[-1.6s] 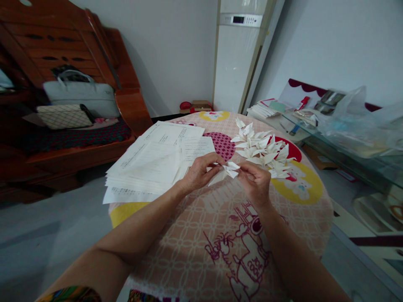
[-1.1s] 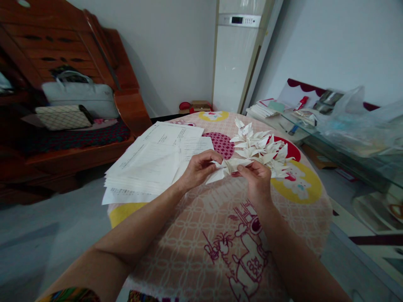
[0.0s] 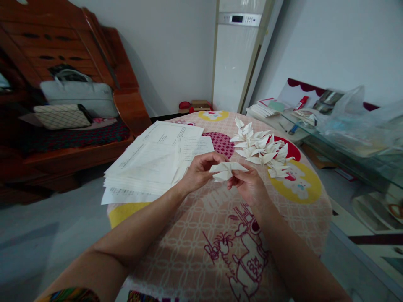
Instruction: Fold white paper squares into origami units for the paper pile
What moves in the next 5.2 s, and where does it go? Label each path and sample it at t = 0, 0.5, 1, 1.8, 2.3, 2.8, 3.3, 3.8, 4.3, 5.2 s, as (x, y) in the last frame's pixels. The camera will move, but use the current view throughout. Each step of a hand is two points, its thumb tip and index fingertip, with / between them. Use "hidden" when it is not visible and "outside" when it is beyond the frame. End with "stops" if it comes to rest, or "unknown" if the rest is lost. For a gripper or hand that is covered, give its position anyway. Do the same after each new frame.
white folded origami paper: (227, 170) (233, 176) (229, 165) stops
left hand: (227, 173)/(225, 167) (229, 181)/(229, 167) (229, 171)/(225, 162) (229, 167)/(224, 169) (228, 168)/(223, 166) (225, 167)/(222, 168) (230, 165)/(223, 167) (231, 170)/(226, 167) (230, 177)/(226, 166) (230, 170)/(229, 167)
right hand: (232, 171)/(231, 170) (232, 175)/(226, 181) (229, 170)/(228, 172) (231, 169)/(231, 175) (230, 169)/(231, 175) (231, 169)/(229, 174) (235, 167)/(232, 170) stops

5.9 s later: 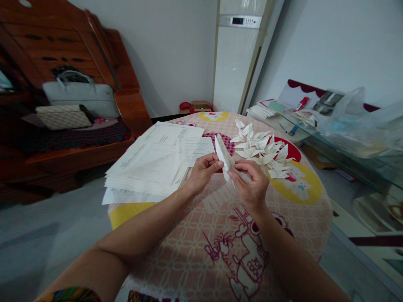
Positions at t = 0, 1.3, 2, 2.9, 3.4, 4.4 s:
white folded origami paper: (226, 161) (226, 169) (225, 174) (225, 175) (229, 170) (238, 167)
left hand: (225, 163)/(224, 166) (231, 171)/(224, 172) (230, 174)/(226, 174) (229, 167)/(220, 175) (231, 176)/(230, 170) (230, 177)/(230, 163)
right hand: (232, 171)/(234, 168) (227, 174)/(228, 177) (227, 175)/(228, 179) (228, 176)/(227, 180) (231, 170)/(232, 174) (237, 167)/(238, 174)

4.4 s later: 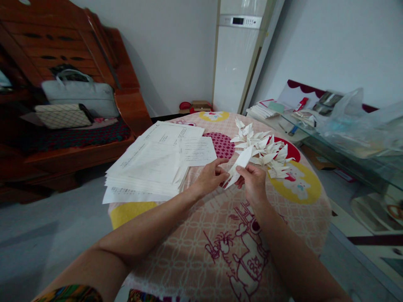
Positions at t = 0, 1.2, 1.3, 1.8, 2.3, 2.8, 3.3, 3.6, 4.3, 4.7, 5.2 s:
white folded origami paper: (239, 167) (243, 165) (244, 164) (240, 166) (243, 164) (234, 165) (232, 170) (244, 165) (234, 157) (229, 156) (230, 156)
left hand: (230, 176)/(230, 163) (231, 177)/(227, 183) (228, 177)/(226, 183) (232, 172)/(230, 177) (234, 180)/(230, 183) (229, 168)/(228, 167) (229, 169)/(227, 170) (227, 179)/(226, 179) stops
right hand: (237, 167)/(238, 174) (240, 165)/(240, 173) (242, 164)/(242, 172) (238, 165)/(240, 173) (242, 164)/(241, 173) (233, 167)/(234, 175) (232, 170)/(232, 171) (244, 163)/(246, 167) (227, 176)/(228, 178) stops

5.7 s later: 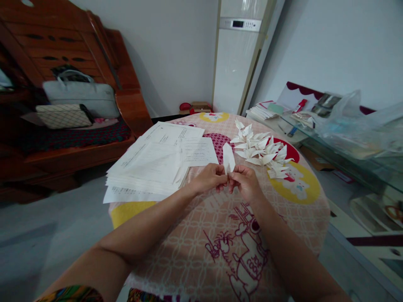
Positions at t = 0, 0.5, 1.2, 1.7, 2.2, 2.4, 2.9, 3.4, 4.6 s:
white folded origami paper: (229, 160) (221, 159) (233, 168) (230, 160) (221, 166) (222, 170) (222, 171) (226, 172) (228, 173)
left hand: (231, 181)/(228, 183) (225, 164)/(223, 168) (226, 170)/(225, 163) (225, 162)/(226, 161) (216, 160)/(215, 163) (219, 164)/(219, 166) (223, 166)/(221, 170) (227, 168)/(223, 173) (230, 173)/(228, 177)
right hand: (230, 174)/(232, 179) (228, 176)/(228, 182) (236, 166)/(235, 168) (238, 163)/(236, 161) (234, 170)/(230, 163) (231, 174)/(224, 168) (228, 176)/(221, 170) (229, 173)/(226, 171) (231, 169)/(232, 171)

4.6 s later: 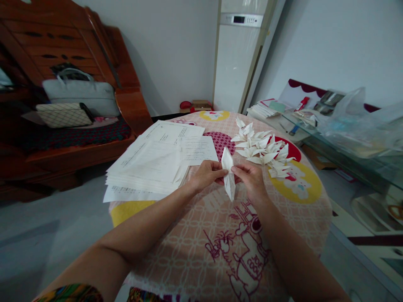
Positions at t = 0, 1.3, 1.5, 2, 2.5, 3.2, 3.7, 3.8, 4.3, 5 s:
white folded origami paper: (228, 172) (229, 164) (228, 167) (227, 168) (231, 173) (225, 161) (228, 164) (228, 164) (226, 170) (225, 164)
left hand: (230, 172)/(228, 176) (230, 171)/(227, 167) (230, 173)/(229, 167) (225, 167)/(228, 166) (229, 175)/(233, 174) (226, 166)/(225, 165) (226, 165)/(224, 168) (226, 167)/(224, 168) (227, 167)/(222, 169) (225, 174)/(225, 170)
right hand: (231, 168)/(232, 170) (233, 171)/(233, 173) (235, 171)/(233, 172) (237, 165)/(234, 170) (233, 168)/(231, 172) (232, 171)/(225, 164) (233, 170)/(228, 163) (233, 171)/(227, 164) (228, 173)/(223, 168) (229, 173)/(228, 172)

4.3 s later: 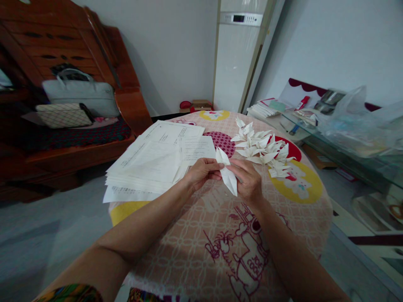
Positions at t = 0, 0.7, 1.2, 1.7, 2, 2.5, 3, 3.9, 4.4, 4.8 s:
white folded origami paper: (226, 170) (225, 164) (227, 164) (226, 164) (226, 164) (227, 163) (226, 164) (226, 160) stops
left hand: (227, 167)/(222, 169) (225, 173)/(225, 170) (228, 177)/(227, 175) (231, 172)/(226, 174) (230, 170)/(226, 174) (231, 168)/(225, 174) (230, 167)/(225, 174) (232, 168)/(223, 175) (231, 170)/(226, 176) (231, 174)/(226, 174)
right hand: (228, 173)/(223, 168) (229, 173)/(228, 172) (229, 172)/(233, 174) (231, 169)/(234, 170) (231, 169)/(232, 169) (231, 169)/(231, 173) (231, 170)/(232, 175) (230, 169)/(230, 173) stops

